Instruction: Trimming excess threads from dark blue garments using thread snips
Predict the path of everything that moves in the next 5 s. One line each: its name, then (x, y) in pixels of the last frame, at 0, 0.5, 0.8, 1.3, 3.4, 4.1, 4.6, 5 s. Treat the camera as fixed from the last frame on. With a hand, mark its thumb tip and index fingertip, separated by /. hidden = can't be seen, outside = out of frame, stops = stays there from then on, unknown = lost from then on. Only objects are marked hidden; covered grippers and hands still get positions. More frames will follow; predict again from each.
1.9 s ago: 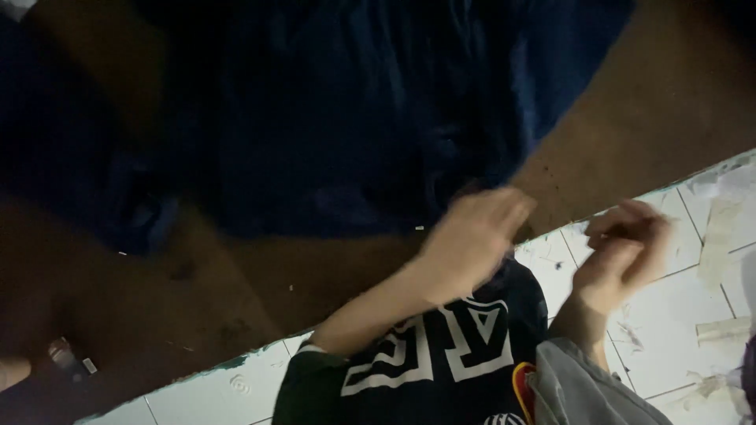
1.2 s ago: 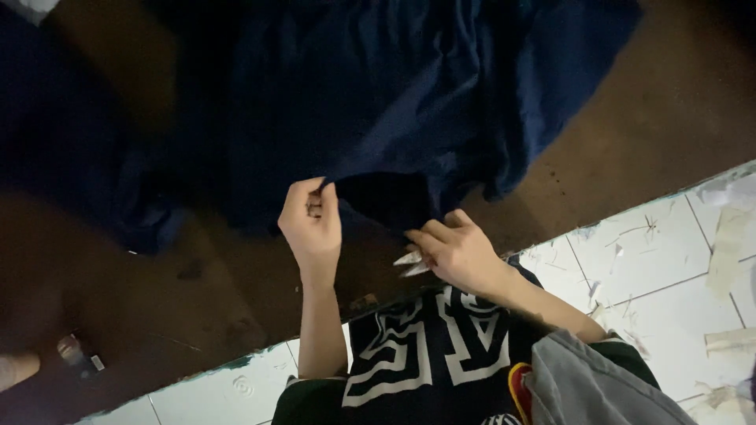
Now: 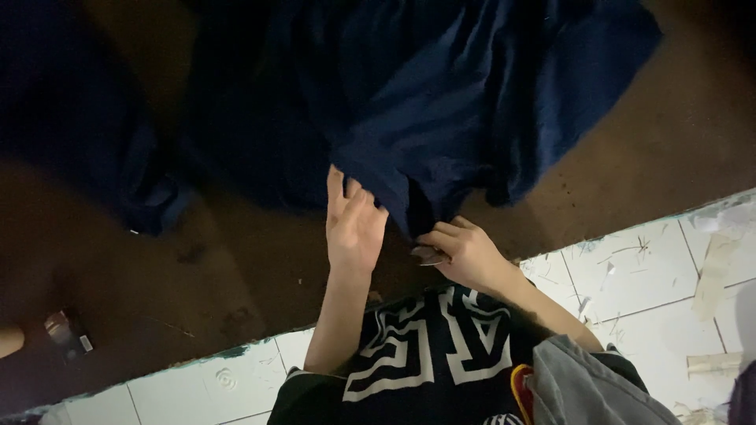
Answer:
dark blue long-sleeved shirt: (408, 94) (404, 96) (405, 92) (411, 90) (444, 9) (418, 65) (397, 111) (412, 118)
metal thread snips: (429, 256) (441, 242) (449, 216) (426, 196) hidden hidden hidden (697, 226)
left hand: (364, 188)/(344, 155) (363, 195)/(336, 147) (377, 197)/(362, 159) (376, 197)/(376, 217) unknown
right hand: (428, 247)/(419, 245) (417, 236)/(416, 224) (423, 207)/(422, 183) (409, 188)/(397, 176) outside unknown

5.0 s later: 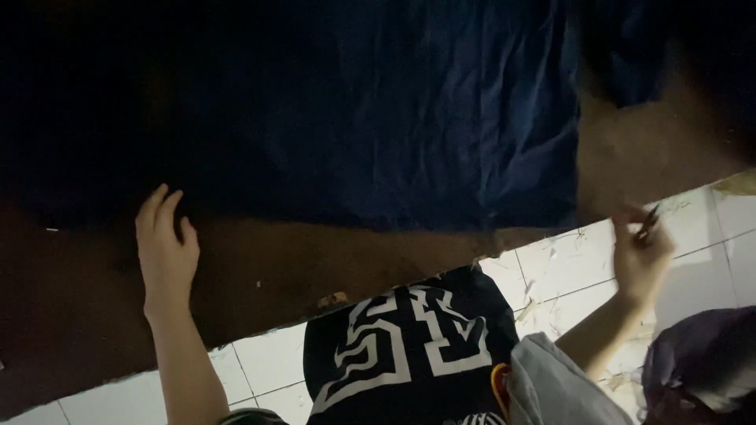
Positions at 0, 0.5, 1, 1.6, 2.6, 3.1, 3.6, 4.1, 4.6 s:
dark blue long-sleeved shirt: (384, 106) (398, 102) (399, 80) (397, 59) (405, 77) (410, 89) (403, 89) (410, 94) (411, 93)
metal thread snips: (647, 224) (682, 141) (604, 185) (526, 228) (579, 224) (548, 221) (471, 221) (603, 273) (542, 230)
left hand: (184, 218)/(180, 191) (157, 177)/(164, 182) (149, 186)/(154, 168) (370, 170)/(371, 141) (450, 237)/(455, 220) (481, 191)/(514, 170) (465, 184)/(498, 167) (469, 190)/(500, 178) (513, 216)/(535, 214)
right hand: (620, 206)/(619, 210) (629, 155)/(624, 160) (596, 151)/(593, 165) (512, 228)/(511, 228) (564, 223)/(559, 195) (520, 218)/(550, 204) (477, 230)/(481, 214) (595, 272)/(590, 262) (530, 227)/(543, 226)

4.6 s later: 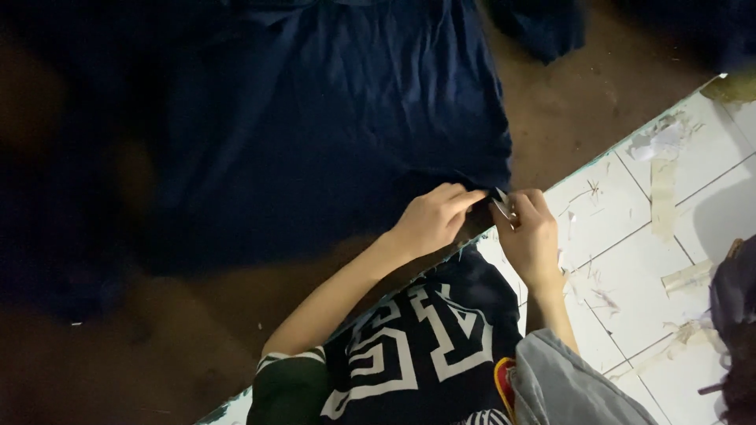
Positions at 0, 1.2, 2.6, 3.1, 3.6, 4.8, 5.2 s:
dark blue long-sleeved shirt: (325, 124) (313, 114) (308, 115) (305, 117) (308, 112) (315, 119) (321, 118)
metal thread snips: (506, 208) (464, 289) (458, 200) (581, 214) (457, 211) (483, 195) (500, 181)
left hand: (464, 204)/(485, 196) (446, 162)/(448, 158) (427, 187)/(426, 191) (404, 178)/(403, 181) (441, 207)/(437, 210) (441, 196)/(437, 202) (445, 192)/(442, 202)
right hand: (493, 207)/(505, 204) (466, 280)/(439, 263) (456, 214)/(464, 204) (552, 196)/(562, 178) (455, 205)/(455, 189) (455, 199)/(461, 194) (474, 186)/(476, 179)

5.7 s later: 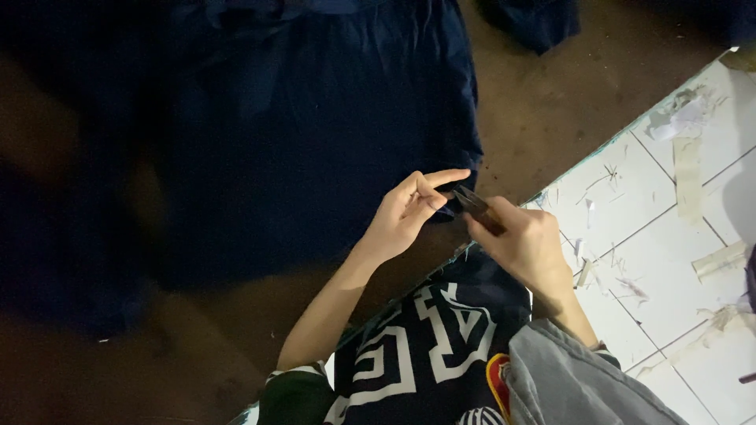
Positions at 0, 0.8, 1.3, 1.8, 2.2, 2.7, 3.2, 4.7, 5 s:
dark blue long-sleeved shirt: (313, 130) (314, 133) (313, 132) (317, 130) (322, 125) (311, 123) (306, 104) (257, 108) (256, 111)
metal thread snips: (477, 208) (487, 204) (552, 204) (751, 241) (513, 212) (584, 199) (524, 197) (552, 94) (558, 98)
left hand: (443, 197)/(440, 208) (452, 203)/(450, 209) (455, 204)/(466, 172) (451, 201)/(453, 192) (487, 196)/(483, 193) (435, 163)/(435, 163) (469, 197)/(470, 164) (131, 309)/(139, 321) (99, 301)/(90, 272)
right hand: (467, 221)/(482, 215) (478, 213)/(486, 214) (512, 204)/(516, 198) (718, 229)/(738, 241) (500, 221)/(510, 200) (578, 200)/(580, 199) (484, 198)/(502, 161) (538, 110)/(543, 123) (537, 106)/(554, 126)

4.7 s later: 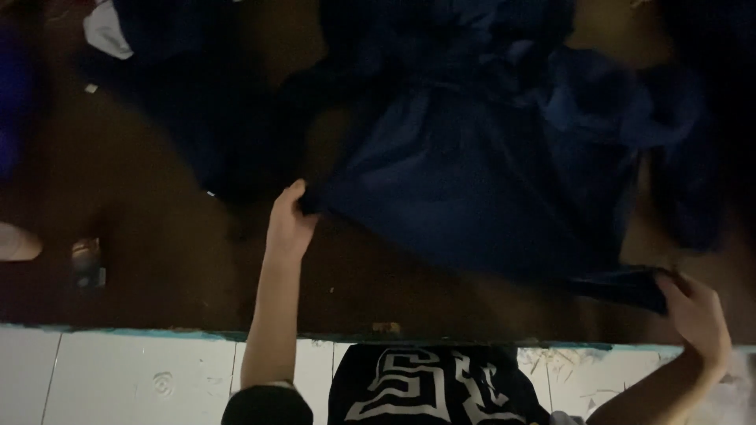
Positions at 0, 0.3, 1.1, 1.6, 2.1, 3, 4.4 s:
dark blue long-sleeved shirt: (472, 130) (474, 131) (490, 146) (512, 144) (519, 158) (514, 173) (510, 181)
metal thread snips: (678, 274) (687, 279) (709, 283) (647, 282) (587, 282) outside (588, 310)
left hand: (303, 184)/(303, 195) (315, 161)/(320, 141) (316, 180)/(312, 172) (265, 192)/(257, 177) (385, 262)/(401, 247) (411, 224)/(423, 213) (504, 265)/(509, 238)
right hand: (660, 278)/(654, 291) (665, 273)/(668, 297) (683, 282)/(670, 274) (729, 334)/(751, 324) (563, 288)/(563, 248) outside/(755, 239) (563, 285)/(553, 289)

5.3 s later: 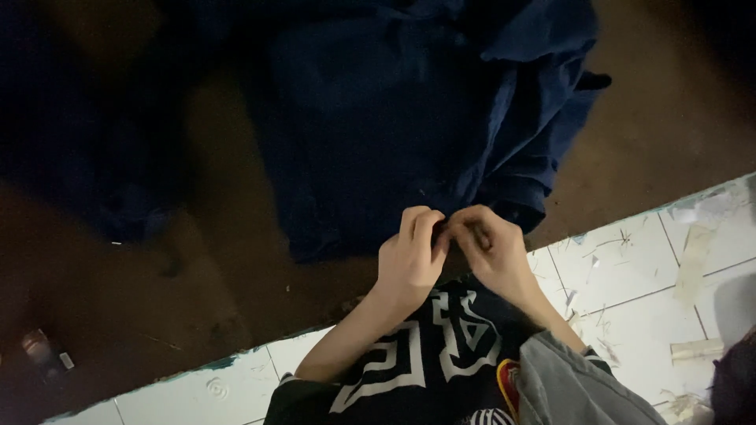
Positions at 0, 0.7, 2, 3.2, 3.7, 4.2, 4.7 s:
metal thread snips: (482, 237) (461, 239) (464, 234) (501, 229) (465, 242) (455, 260) (424, 268)
left hand: (443, 233)/(442, 219) (421, 217)/(424, 218) (420, 239)/(422, 241) (351, 216)/(350, 203) (420, 252)/(389, 209) (388, 244)/(380, 198) (378, 233)/(365, 243)
right hand: (456, 226)/(452, 225) (452, 251)/(466, 234) (452, 244)/(458, 232) (467, 231)/(464, 204) (435, 231)/(428, 229) (424, 242)/(421, 242) (402, 250)/(404, 228)

